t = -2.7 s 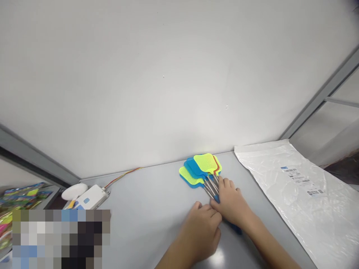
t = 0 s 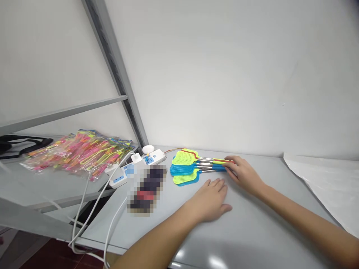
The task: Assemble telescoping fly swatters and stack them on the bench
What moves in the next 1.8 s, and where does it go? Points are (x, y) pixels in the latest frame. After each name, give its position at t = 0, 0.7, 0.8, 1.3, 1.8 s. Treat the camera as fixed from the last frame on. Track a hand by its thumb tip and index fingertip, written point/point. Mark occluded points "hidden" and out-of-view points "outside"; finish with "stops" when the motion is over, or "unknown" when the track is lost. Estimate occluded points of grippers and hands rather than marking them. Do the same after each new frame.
neon yellow fly swatter: (203, 159) (204, 150) (212, 147) (238, 175) (230, 187)
left hand: (233, 206)/(229, 186) (226, 193)/(224, 185) (224, 190)/(224, 185) (226, 177)/(227, 166) (231, 194)/(228, 186)
right hand: (228, 168)/(223, 167) (207, 150)/(208, 154) (215, 148)/(214, 150) (243, 180)/(239, 177) (235, 192)/(232, 190)

